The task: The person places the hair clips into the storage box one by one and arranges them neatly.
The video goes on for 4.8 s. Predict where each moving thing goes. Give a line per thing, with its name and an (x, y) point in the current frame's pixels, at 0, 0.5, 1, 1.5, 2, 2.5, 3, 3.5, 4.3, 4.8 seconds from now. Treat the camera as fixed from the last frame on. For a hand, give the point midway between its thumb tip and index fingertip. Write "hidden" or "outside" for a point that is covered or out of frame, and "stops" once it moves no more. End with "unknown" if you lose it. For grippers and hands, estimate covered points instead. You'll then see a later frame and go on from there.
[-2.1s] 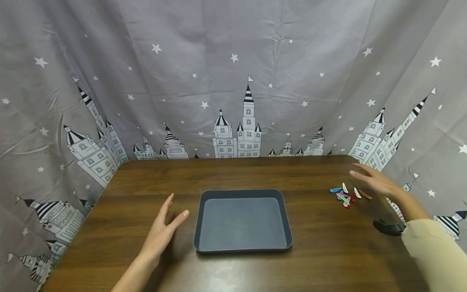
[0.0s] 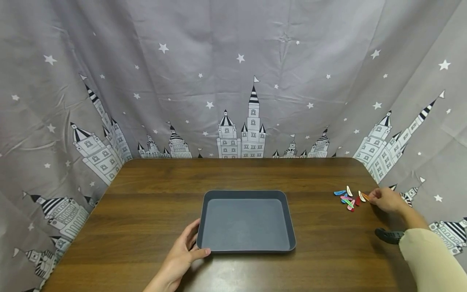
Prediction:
orange hair clip: (366, 197) (366, 191) (358, 188) (341, 187) (323, 188) (303, 191) (286, 191) (266, 192) (236, 196) (217, 208)
right hand: (361, 199) (358, 195) (348, 191) (332, 190) (313, 188) (294, 190) (277, 191) (256, 191) (227, 195) (209, 205)

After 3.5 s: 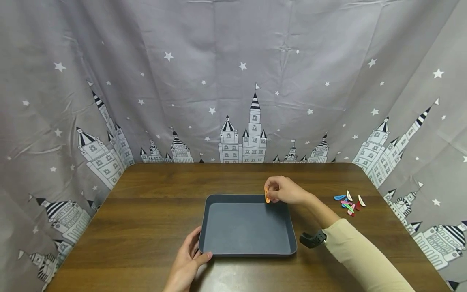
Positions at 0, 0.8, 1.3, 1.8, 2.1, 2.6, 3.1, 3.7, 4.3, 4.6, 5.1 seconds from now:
orange hair clip: (267, 195) (238, 199) (219, 211) (212, 221) stops
right hand: (258, 194) (229, 198) (211, 209) (203, 216) (203, 218) (202, 217) (206, 216) (215, 212) (231, 205) (242, 200) (261, 191)

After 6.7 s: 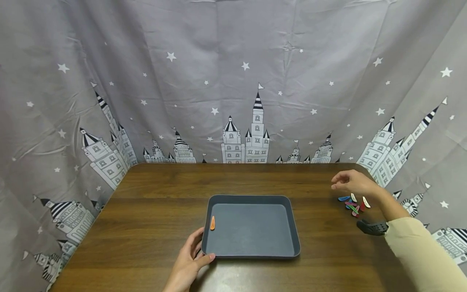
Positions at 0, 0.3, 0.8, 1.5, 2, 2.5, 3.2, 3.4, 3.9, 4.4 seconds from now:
white hair clip: (366, 202) (366, 202) (366, 202) (364, 200) (362, 199) (361, 196) (339, 191) (335, 191) (319, 191) (307, 193)
right hand: (322, 185) (337, 190) (357, 199) (357, 201) (356, 201) (352, 198) (330, 192) (325, 192) (311, 192) (299, 193)

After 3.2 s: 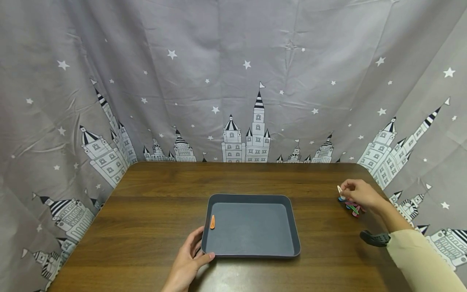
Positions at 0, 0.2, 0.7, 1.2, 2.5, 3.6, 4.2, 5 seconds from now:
white hair clip: (340, 191) (336, 192) (320, 191) (308, 193) (273, 194) (233, 205) (220, 220) (217, 222)
right hand: (330, 193) (326, 192) (311, 192) (299, 193) (263, 193) (223, 205) (211, 218) (209, 217)

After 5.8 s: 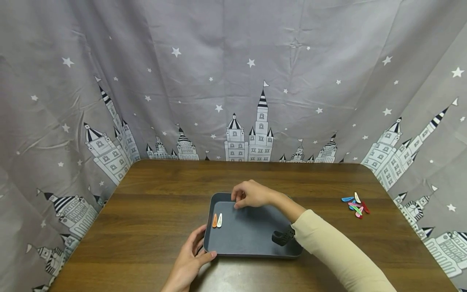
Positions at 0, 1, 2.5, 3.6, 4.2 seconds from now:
pink hair clip: (355, 204) (355, 204) hidden (364, 204) (365, 203)
right hand: (226, 204) (271, 191) (324, 191) (358, 205) (359, 204)

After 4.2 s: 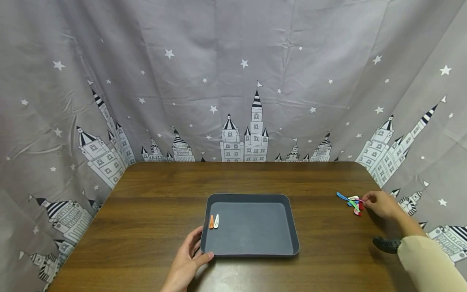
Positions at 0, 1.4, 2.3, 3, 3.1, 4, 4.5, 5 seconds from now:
pink hair clip: (359, 200) (350, 194) (330, 190) (311, 189) (308, 190) (276, 193) (253, 200) (231, 213)
right hand: (354, 202) (342, 194) (321, 189) (303, 189) (300, 189) (268, 192) (246, 199) (224, 210)

